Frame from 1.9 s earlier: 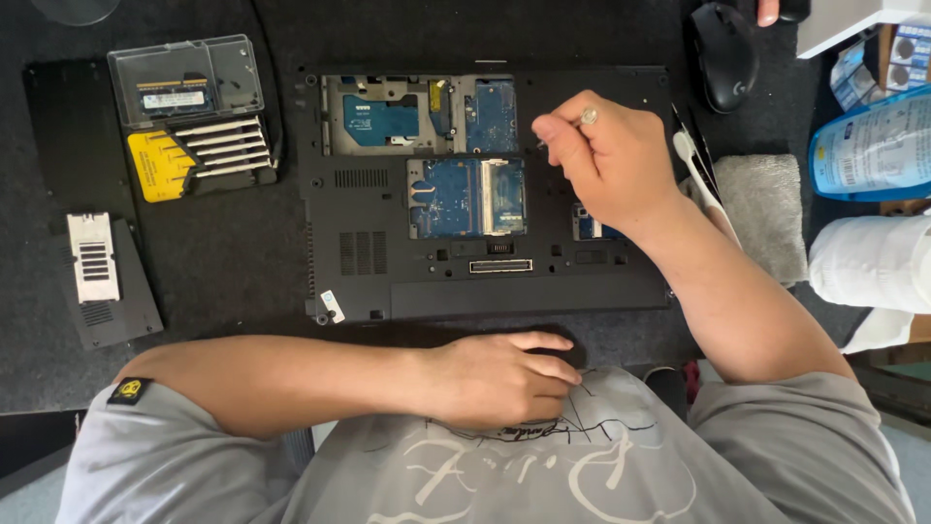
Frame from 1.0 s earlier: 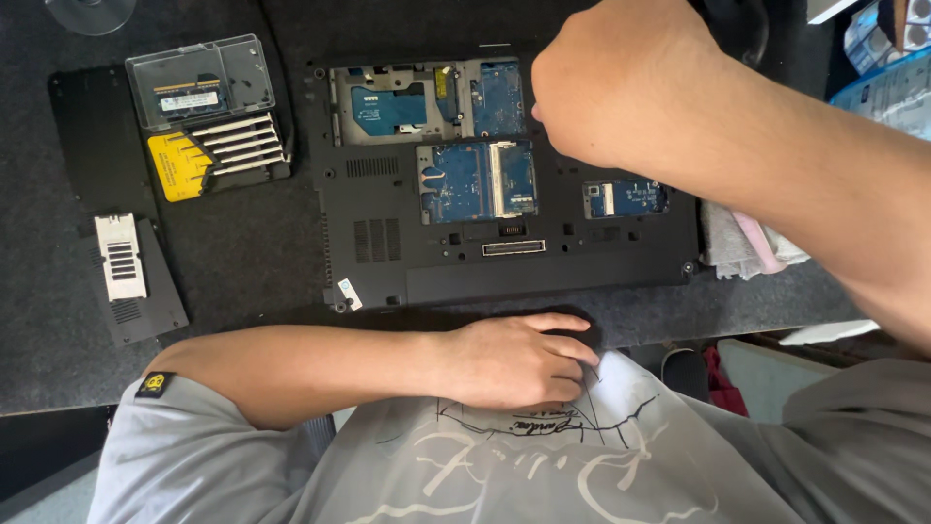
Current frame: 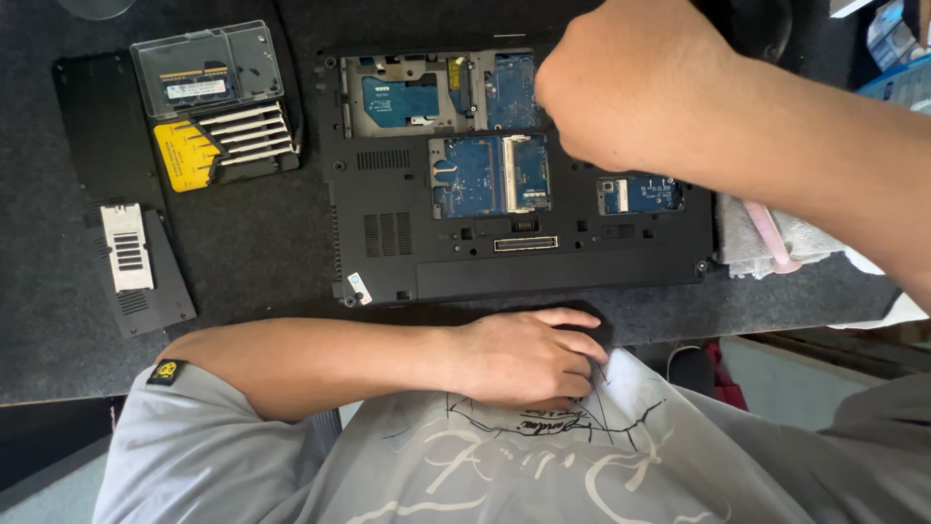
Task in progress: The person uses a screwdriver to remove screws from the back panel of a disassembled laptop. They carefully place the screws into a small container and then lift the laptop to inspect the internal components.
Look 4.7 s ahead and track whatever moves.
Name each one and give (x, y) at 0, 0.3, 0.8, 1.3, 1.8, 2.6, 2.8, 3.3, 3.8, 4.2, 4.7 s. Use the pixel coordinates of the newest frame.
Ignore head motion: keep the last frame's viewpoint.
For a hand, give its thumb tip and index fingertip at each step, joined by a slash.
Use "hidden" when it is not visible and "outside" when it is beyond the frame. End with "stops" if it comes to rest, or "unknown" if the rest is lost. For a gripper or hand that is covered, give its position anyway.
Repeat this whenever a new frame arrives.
thin silver precision screwdriver: hidden hidden hidden (602, 69) (564, 120) (585, 73) (591, 60) (608, 21) (607, 61) (621, 76) (627, 55)
left hand: (576, 401)/(564, 392) (573, 400)/(564, 392) (576, 397)/(563, 391) (572, 401)/(561, 396) (589, 318)/(618, 287) (582, 328)/(613, 267) (584, 327)/(612, 266) (582, 332)/(614, 263) (595, 304)/(616, 258) (588, 298)/(617, 261) (590, 314)/(617, 267)
right hand: (615, 99)/(626, 136) (611, 105)/(625, 127) (578, 113)/(571, 124) (594, 76)/(609, 76) (579, 93)/(600, 110) (604, 107)/(615, 149) (621, 119)/(618, 149) (602, 24)/(599, 19) (608, 56)/(604, 55) (625, 67)/(618, 63) (638, 46)/(632, 47)

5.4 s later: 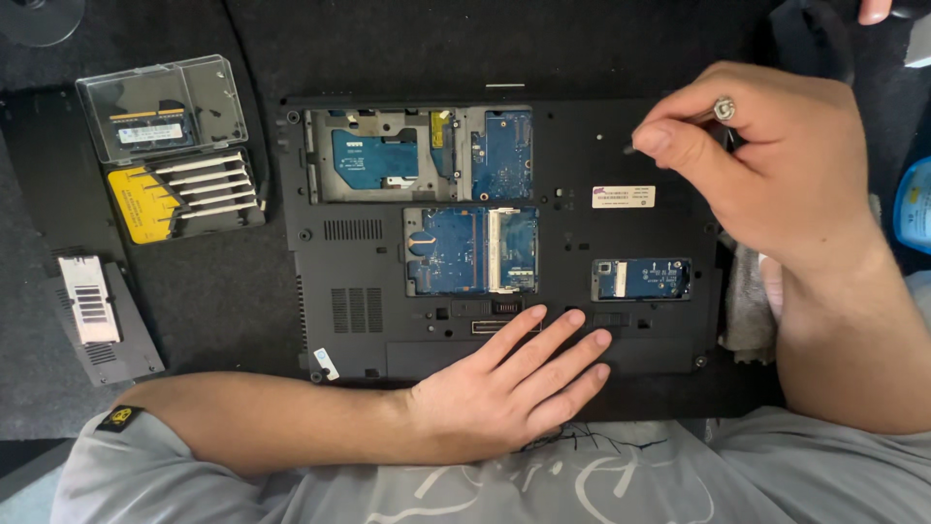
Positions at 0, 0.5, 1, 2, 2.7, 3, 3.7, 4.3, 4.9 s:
thin silver precision screwdriver: (689, 122) (603, 167) (379, 258) (204, 221) (205, 216) (224, 211) stops
left hand: (569, 405)/(606, 370) (567, 404)/(604, 374) (535, 449)/(538, 442) (542, 431)/(542, 431) (541, 433)/(547, 436) (537, 437)/(550, 437) (539, 435)/(545, 434) stops
right hand: (640, 119)/(646, 136) (601, 195)/(581, 189) (439, 287)/(387, 280) (242, 213)/(246, 225) (228, 206)/(229, 214) (238, 174)/(254, 188) (213, 139)/(233, 157) (210, 160)/(216, 160) (221, 161)/(227, 164)

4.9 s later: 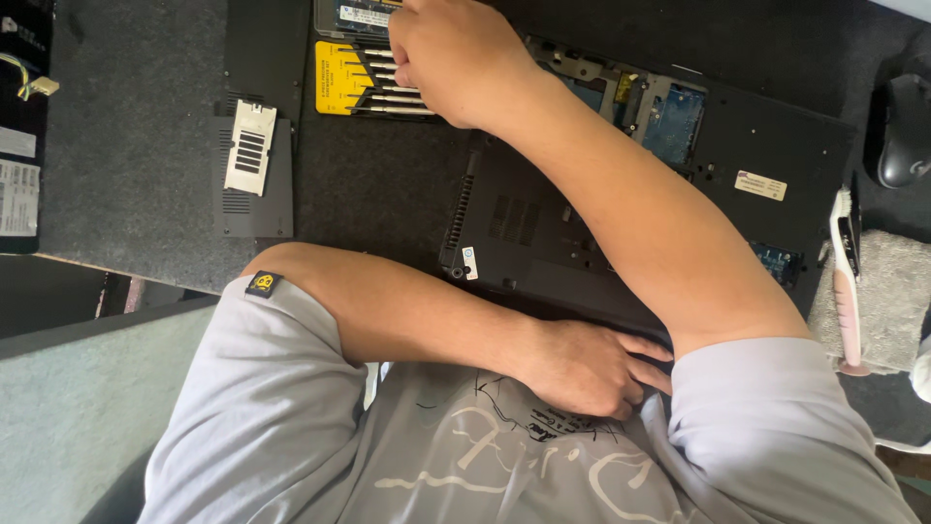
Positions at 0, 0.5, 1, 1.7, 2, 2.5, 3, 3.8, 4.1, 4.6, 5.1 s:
silver precision screwdriver: (388, 65) (383, 49) (792, 53) (793, 147) (780, 149) (767, 152) hidden hidden hidden hidden hidden
right hand: (410, 66)/(417, 69) (420, 48)/(405, 63) (831, 46)/(822, 73) (795, 136)/(784, 148) (791, 137)/(778, 148) (769, 145)/(760, 154) (734, 144)/(765, 160) (728, 158)/(783, 194) (718, 148)/(781, 187) (745, 166)/(735, 172) (731, 167)/(749, 165)

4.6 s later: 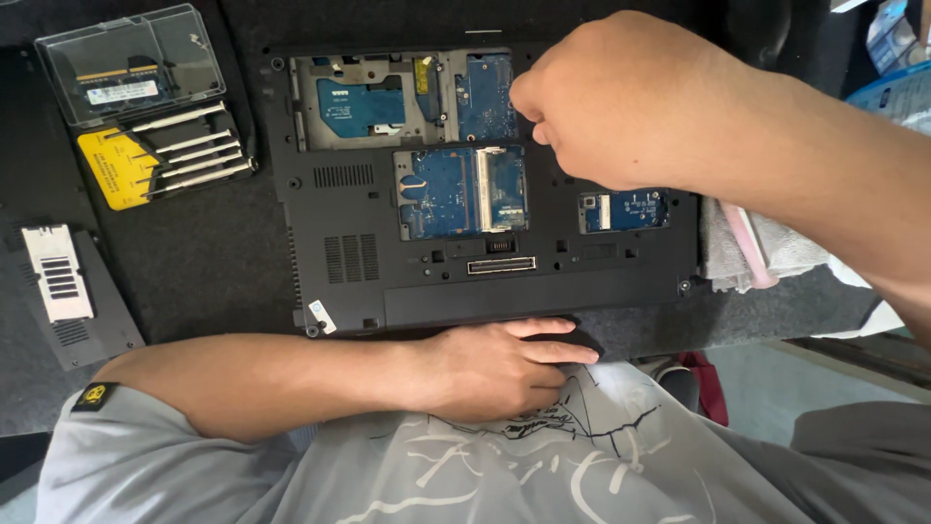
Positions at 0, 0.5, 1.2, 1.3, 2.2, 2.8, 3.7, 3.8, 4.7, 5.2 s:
right hand: (561, 127)/(560, 133) (552, 131)/(572, 121) (546, 121)/(591, 120) (533, 126)/(602, 128) (525, 113)/(611, 123) (546, 108)/(608, 119) (533, 106)/(511, 102) (516, 107)/(533, 79) (544, 83)/(539, 73) (536, 92)/(536, 88)

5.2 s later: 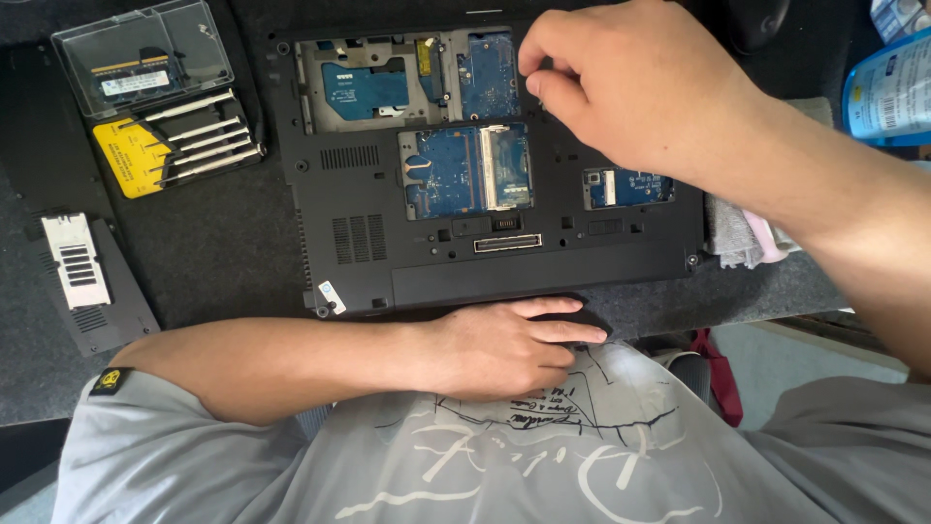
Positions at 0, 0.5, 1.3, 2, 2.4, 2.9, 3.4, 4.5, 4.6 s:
right hand: (535, 74)/(536, 71) (536, 80)/(532, 68) (536, 82)/(530, 64) (539, 89)/(531, 71) (541, 88)/(527, 69) (547, 91)/(522, 75) (536, 93)/(521, 74) (547, 87)/(520, 72) (522, 105)/(522, 62)

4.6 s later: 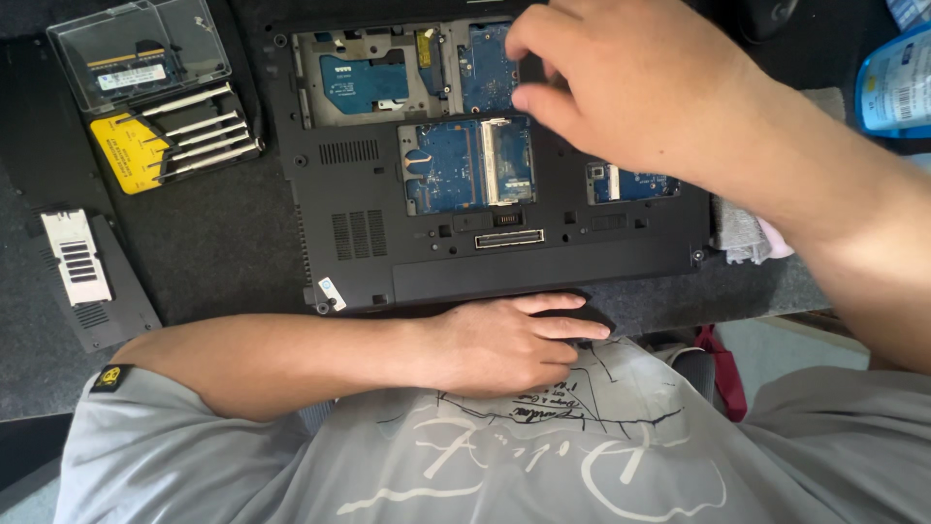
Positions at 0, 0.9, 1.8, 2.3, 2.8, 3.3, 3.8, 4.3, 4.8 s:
left hand: (547, 364)/(547, 373) (548, 363)/(548, 372) (555, 373)/(556, 373) stops
right hand: (523, 97)/(523, 53) (534, 68)/(529, 57) (554, 64)/(537, 39) (563, 82)/(528, 62) (536, 86)/(537, 47) (550, 85)/(531, 63) (553, 85)/(532, 62) (543, 71)/(551, 53) (563, 82)/(535, 60)

